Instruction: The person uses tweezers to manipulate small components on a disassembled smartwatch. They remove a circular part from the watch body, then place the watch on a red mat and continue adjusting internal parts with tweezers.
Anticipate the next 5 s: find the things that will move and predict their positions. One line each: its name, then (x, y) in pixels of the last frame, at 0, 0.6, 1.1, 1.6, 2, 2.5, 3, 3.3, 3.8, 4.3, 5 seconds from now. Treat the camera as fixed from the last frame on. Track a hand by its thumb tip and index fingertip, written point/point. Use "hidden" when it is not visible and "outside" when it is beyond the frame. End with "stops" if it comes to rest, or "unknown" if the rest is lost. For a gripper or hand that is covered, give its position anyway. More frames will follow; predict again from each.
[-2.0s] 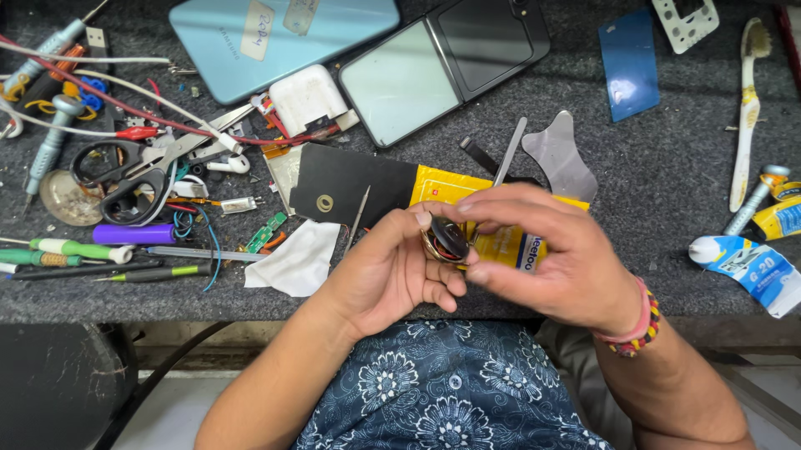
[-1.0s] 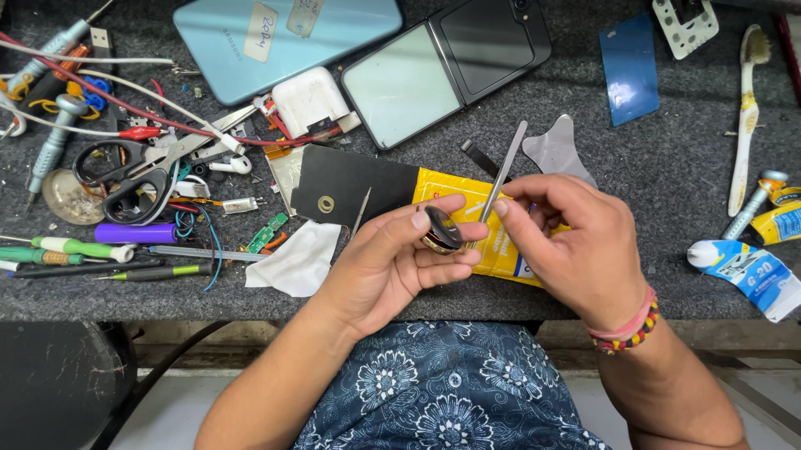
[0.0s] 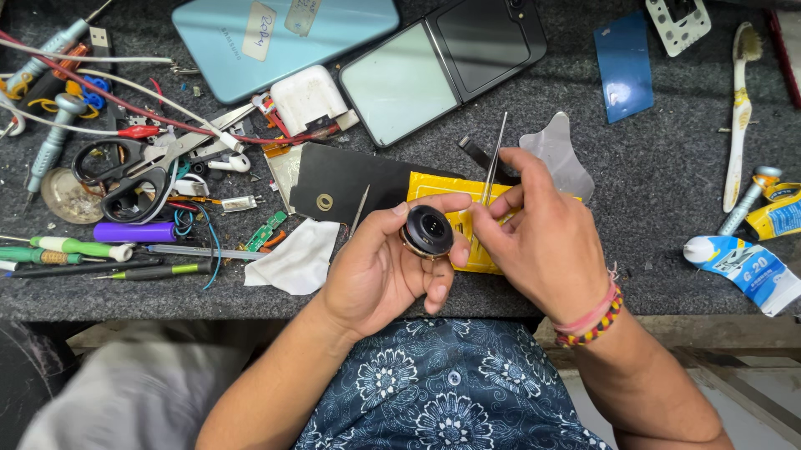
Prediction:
long steel tweezers: (493, 166) (561, 220) (540, 271) (532, 273) (496, 328) (506, 322) (549, 258) (548, 264) (497, 338) (504, 332) (524, 316)
left hand: (399, 206)/(465, 202) (395, 203)/(454, 204) (391, 201)/(445, 202) (390, 202)/(442, 203) (387, 204)/(442, 202) (394, 214)/(443, 211) (399, 215)/(452, 220) (400, 218)/(455, 223) (398, 215)/(456, 221) (397, 217)/(452, 222) (403, 224)/(454, 228)
right hand: (479, 211)/(506, 151) (518, 240)/(520, 220) (469, 264)/(505, 243) (463, 265)/(494, 239) (441, 276)/(460, 284) (443, 278)/(454, 276) (473, 262)/(487, 240) (472, 269)/(487, 245) (441, 291)/(453, 287) (441, 287)/(461, 283) (456, 285)/(478, 278)

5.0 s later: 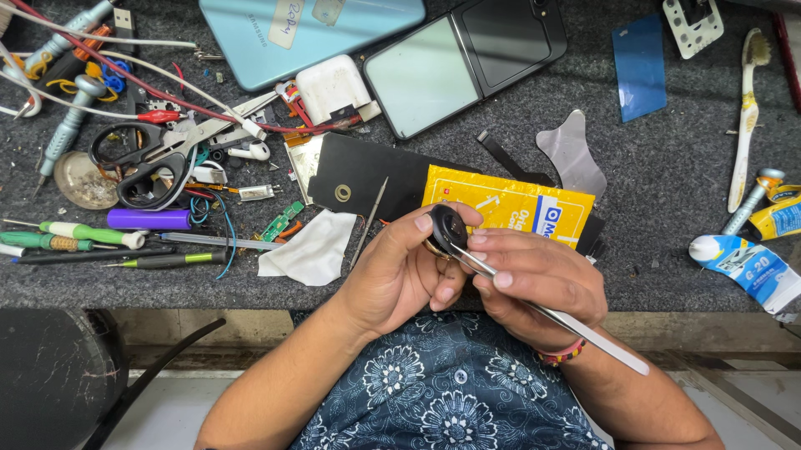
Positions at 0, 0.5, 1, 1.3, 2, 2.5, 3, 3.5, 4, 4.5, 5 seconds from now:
round black and gold smartwatch: (447, 231) (448, 231) (442, 224) (443, 227) (442, 219) (474, 241) (493, 246) (492, 247) (482, 260) stops
long steel tweezers: (548, 310) (558, 282) (570, 283) (569, 276) (500, 328) (529, 247) (537, 233) (540, 238) (537, 243) (519, 258) (516, 264)
left hand: (422, 216)/(472, 222) (425, 217)/(472, 220) (416, 205)/(471, 221) (418, 206)/(476, 221) (415, 203)/(471, 211) (486, 271)/(485, 200) (491, 279)/(496, 199) (487, 279)/(495, 209) (473, 289)/(490, 235) (475, 288)/(489, 205) (475, 291)/(494, 212)
right hand: (475, 279)/(501, 271) (496, 277)/(509, 263) (497, 265)/(516, 257) (494, 263)/(512, 254) (462, 280)/(467, 279) (536, 232)/(523, 232) (498, 264)/(499, 218) (500, 268)/(499, 221) (495, 289)/(501, 219) (491, 296)/(488, 229) (491, 296)/(489, 232)

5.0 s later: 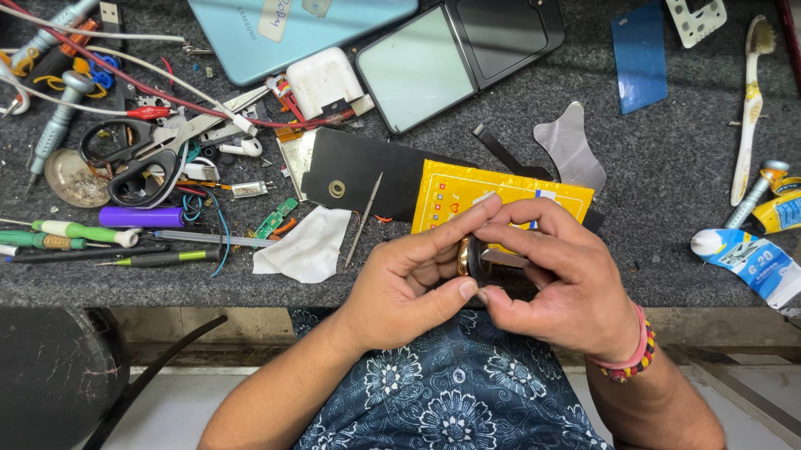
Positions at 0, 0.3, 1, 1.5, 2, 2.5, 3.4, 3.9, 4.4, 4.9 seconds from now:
round black and gold smartwatch: (471, 257) (469, 249) (452, 225) (453, 227) (448, 236) (450, 243) (454, 253) (471, 256) (471, 265) (466, 271)
long steel tweezers: (511, 260) (510, 247) (490, 233) (528, 215) (633, 222) (606, 270) (654, 270) (567, 256) stops
left hand: (469, 287)/(488, 207) (467, 274)/(483, 202) (425, 205)/(465, 197) (427, 208)/(469, 201) (419, 211)/(475, 210) (423, 218)/(479, 213) (425, 224)/(485, 211) (471, 294)/(441, 194) (471, 299)/(453, 211) (458, 296)/(459, 232)
right hand: (486, 293)/(483, 227) (486, 283)/(478, 222) (468, 232)/(474, 206) (504, 220)/(498, 207) (639, 229)/(583, 235) (534, 270)/(569, 265) (575, 255)/(567, 254) (492, 297)/(492, 229) (489, 306)/(488, 240) (481, 305)/(487, 243)

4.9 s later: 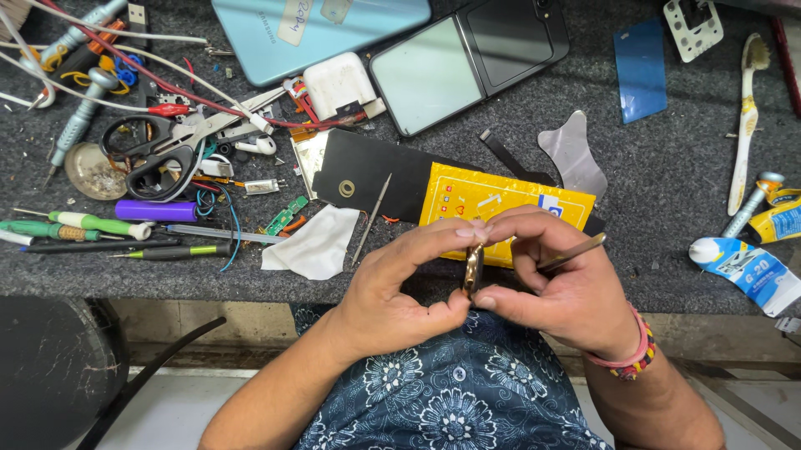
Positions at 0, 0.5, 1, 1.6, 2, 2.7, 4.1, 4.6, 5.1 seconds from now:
round black and gold smartwatch: (473, 270) (474, 274) (457, 264) (440, 264) stops
long steel tweezers: (567, 255) (560, 249) (609, 226) (587, 296) (574, 302) (576, 336) (581, 314) (512, 381) (599, 326)
left hand: (464, 296)/(468, 231) (461, 302)/(468, 240) (453, 272)/(456, 239) (454, 271)/(438, 267) (456, 274)/(440, 275) (449, 288)/(446, 292) (457, 281)/(436, 292) (460, 285)/(431, 295) (450, 281)/(410, 240)
right hand: (487, 304)/(494, 243) (484, 309)/(488, 251) (577, 226)/(526, 232) (513, 295)/(534, 280) (499, 295)/(523, 276) (492, 314)/(519, 281) (497, 307)/(500, 287) (454, 341)/(467, 334) (557, 301)/(520, 275)

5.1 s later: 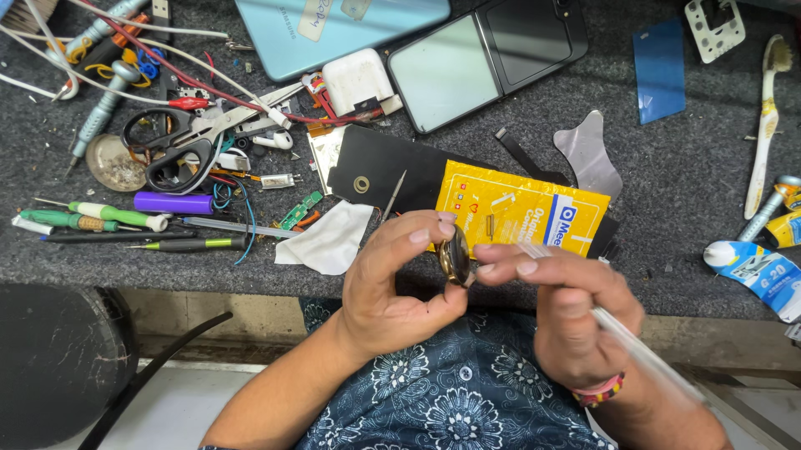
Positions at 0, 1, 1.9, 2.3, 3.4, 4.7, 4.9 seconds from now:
round black and gold smartwatch: (453, 255) (472, 284) (472, 292) (471, 292) (474, 281) (461, 260) (466, 250)
long steel tweezers: (609, 323) (561, 308) (561, 315) (563, 315) (564, 293) (555, 284) (551, 273)
left hand: (460, 278)/(423, 234) (454, 319)/(464, 253) (455, 319)/(469, 269) (456, 319)/(468, 267) (458, 315)/(473, 250) (448, 275)/(465, 226) (447, 250)/(467, 222)
right hand: (568, 297)/(531, 272) (479, 319)/(539, 290) (474, 323)/(540, 298) (476, 327)/(541, 301) (484, 314)/(544, 284) (481, 307)/(530, 275) (477, 284)/(526, 257)

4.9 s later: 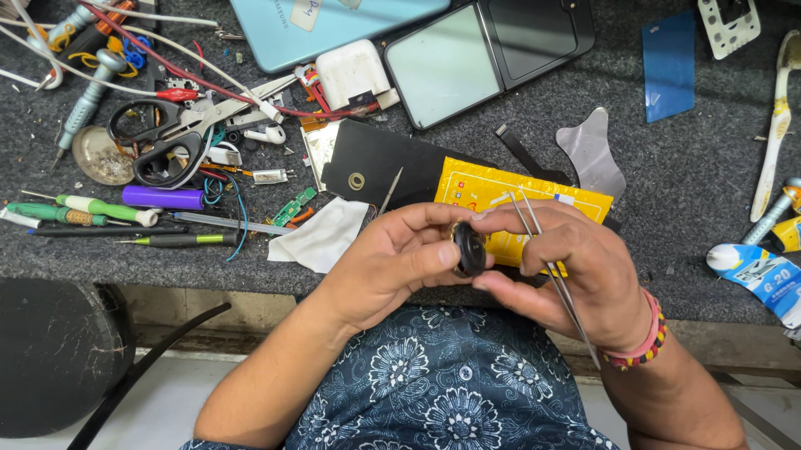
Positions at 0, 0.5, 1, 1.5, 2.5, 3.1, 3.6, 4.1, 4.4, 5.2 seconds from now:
round black and gold smartwatch: (467, 249) (461, 229) (457, 233) (460, 230) (462, 228) (466, 228) (462, 227) (465, 232) stops
long steel tweezers: (556, 276) (555, 254) (550, 274) (547, 266) (610, 298) (555, 296) (567, 294) stops
left hand: (447, 248)/(468, 219) (431, 212)/(464, 212) (428, 213)/(470, 212) (429, 214)/(470, 216) (433, 214)/(473, 209) (437, 216)/(471, 206) (434, 211)/(474, 211) (442, 223)/(475, 210) (448, 229)/(475, 210) (450, 226)/(476, 212)
right hand: (478, 285)/(530, 259) (486, 249)/(533, 244) (477, 256)/(529, 256) (484, 238)/(528, 247) (568, 267)/(556, 265) (495, 263)/(535, 268) (507, 273)/(552, 272) (501, 276)/(534, 282) (504, 277)/(532, 280) (508, 289)/(527, 286)

